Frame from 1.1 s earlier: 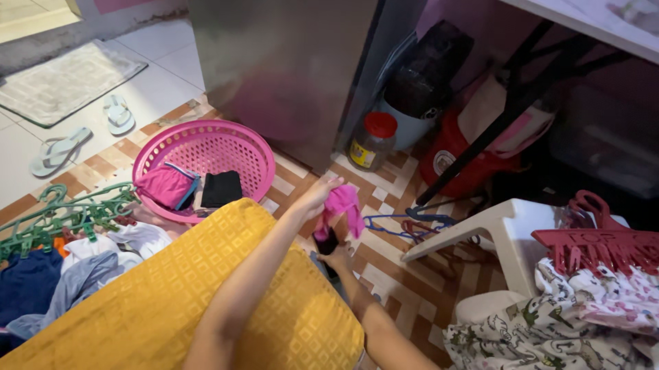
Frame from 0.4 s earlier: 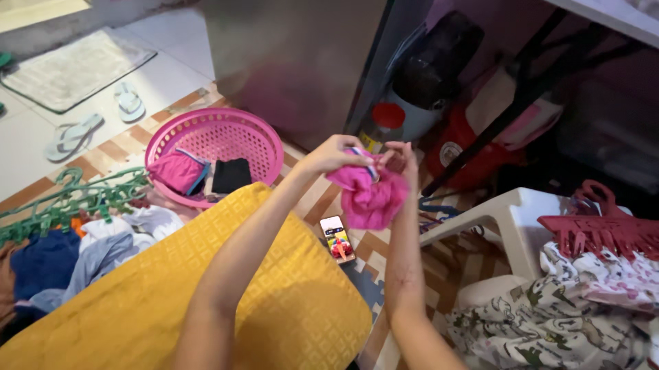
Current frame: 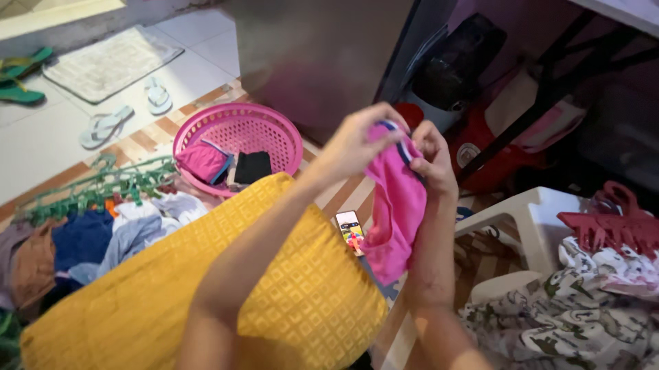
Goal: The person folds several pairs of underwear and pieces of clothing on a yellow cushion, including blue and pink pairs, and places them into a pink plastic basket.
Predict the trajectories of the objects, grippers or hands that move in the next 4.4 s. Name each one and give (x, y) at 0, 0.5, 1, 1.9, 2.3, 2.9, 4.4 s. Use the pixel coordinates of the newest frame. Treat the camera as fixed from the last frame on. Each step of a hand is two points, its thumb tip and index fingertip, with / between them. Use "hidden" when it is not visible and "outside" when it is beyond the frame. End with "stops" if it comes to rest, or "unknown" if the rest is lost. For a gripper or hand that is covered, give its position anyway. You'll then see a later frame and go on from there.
pink underwear with navy and white waistband: (394, 206) (191, 183) (148, 247) (94, 231) (106, 230) (168, 280) (182, 263)
left hand: (402, 137)/(401, 128) (46, 125)/(17, 112) outside outside outside outside (107, 289)/(95, 293)
right hand: (418, 157)/(422, 145) (241, 176)/(224, 147) (161, 194)/(144, 179) (203, 138)/(201, 133) (205, 156)/(215, 149) (251, 163)/(252, 147) (207, 162)/(197, 165)

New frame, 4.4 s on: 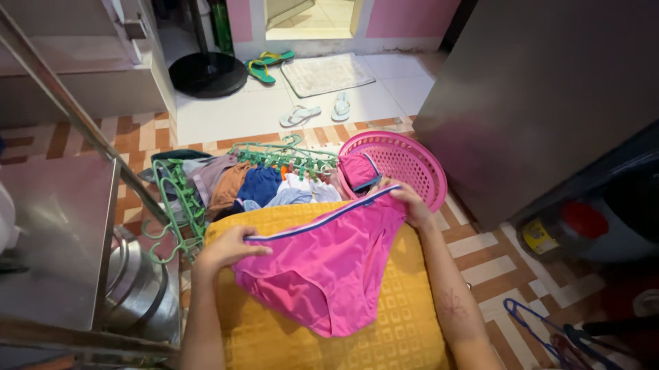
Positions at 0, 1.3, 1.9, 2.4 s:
pink underwear with navy and white waistband: (327, 262) (329, 246) (321, 266) (324, 268)
left hand: (268, 248)/(258, 245) (141, 195)/(128, 191) (245, 227)/(239, 225) (258, 225)/(250, 220)
right hand: (393, 192)/(381, 190) (505, 177)/(492, 182) (396, 211)/(393, 203) (395, 209)/(387, 197)

